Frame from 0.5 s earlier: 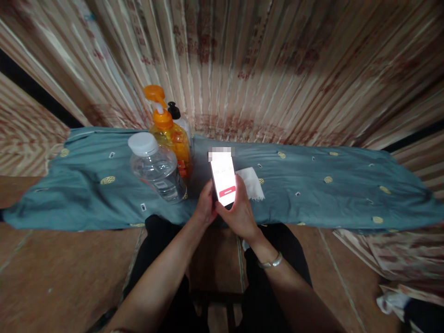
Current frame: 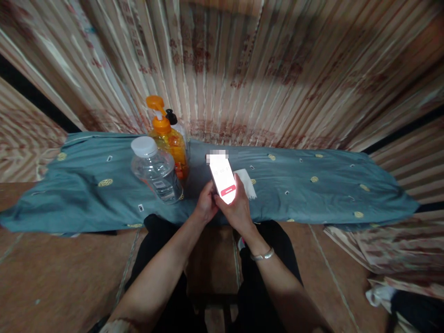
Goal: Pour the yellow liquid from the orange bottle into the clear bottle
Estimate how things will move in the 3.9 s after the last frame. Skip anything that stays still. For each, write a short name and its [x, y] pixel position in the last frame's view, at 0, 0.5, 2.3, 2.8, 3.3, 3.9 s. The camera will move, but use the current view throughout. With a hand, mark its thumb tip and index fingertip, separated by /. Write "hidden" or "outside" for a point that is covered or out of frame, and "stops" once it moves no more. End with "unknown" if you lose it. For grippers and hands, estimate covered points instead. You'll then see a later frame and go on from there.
smartphone: [223, 178] [228, 182] hidden [347, 192] stops
left hand: [217, 180]/[226, 179] [219, 179]/[226, 181] [220, 184]/[227, 185] [225, 189]/[227, 188] [218, 191]/[218, 186] [207, 192]/[201, 175]

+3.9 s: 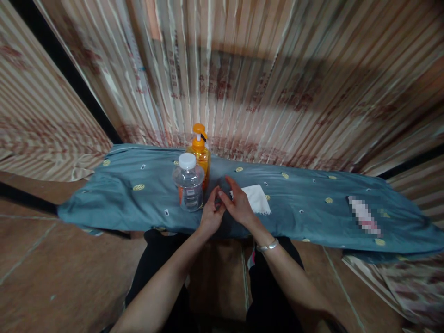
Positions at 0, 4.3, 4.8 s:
white bottle cap: [187, 161] [191, 149] [259, 190]
left hand: [226, 202]/[220, 187] [205, 188]/[178, 167] [204, 188]/[178, 168]
right hand: [219, 192]/[221, 176] [189, 156]/[185, 149] unknown

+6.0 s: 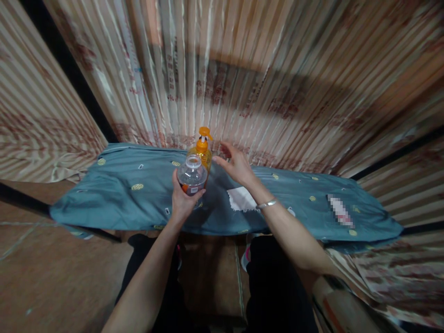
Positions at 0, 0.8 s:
orange bottle: [203, 155] [209, 163]
orange pump head with tube: [203, 139] [217, 138]
right hand: [212, 158]/[217, 143] [209, 149]/[214, 144]

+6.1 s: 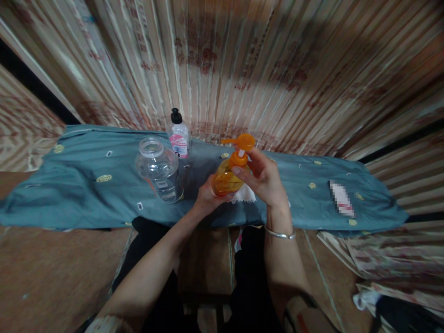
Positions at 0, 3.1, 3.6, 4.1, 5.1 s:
orange bottle: [228, 177] hidden hidden [224, 183] [237, 185]
orange pump head with tube: [241, 150] hidden [273, 182] stops

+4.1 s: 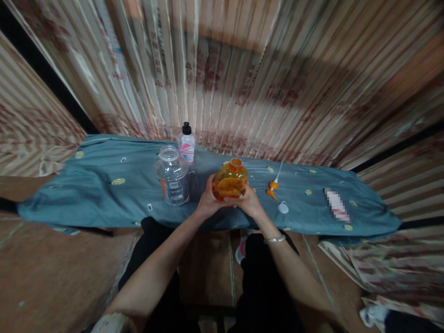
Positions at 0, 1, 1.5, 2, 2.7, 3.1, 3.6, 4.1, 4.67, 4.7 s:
large clear plastic bottle: [173, 177] [173, 177] [175, 177] [181, 173] [206, 167] [202, 169] [203, 172] [202, 174] [198, 175] [198, 175]
orange bottle: [230, 181] [241, 180] [241, 180] [241, 180] [241, 180] [241, 180] [245, 176] [241, 174] stops
right hand: [223, 197]/[231, 182] [258, 192]/[280, 176] [162, 192]/[188, 156] [165, 181]/[184, 163] [187, 178]/[207, 142] [202, 188]/[228, 142] [239, 187]/[249, 169] [230, 187]/[243, 179] stops

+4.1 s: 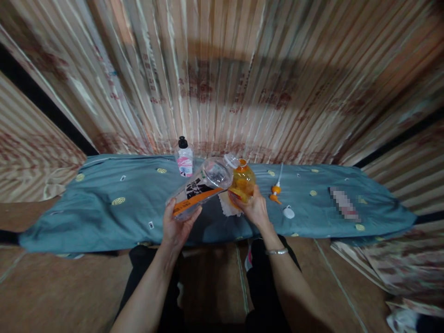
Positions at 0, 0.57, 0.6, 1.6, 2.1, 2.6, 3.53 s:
large clear plastic bottle: [202, 186] [198, 188] [198, 188] [193, 188] [192, 188] [197, 187] [198, 187]
left hand: [176, 197]/[182, 193] [173, 197]/[176, 193] [173, 197]/[176, 193] [168, 197]/[172, 193] [168, 197]/[170, 192] [172, 196]/[174, 192] [173, 194]/[175, 189]

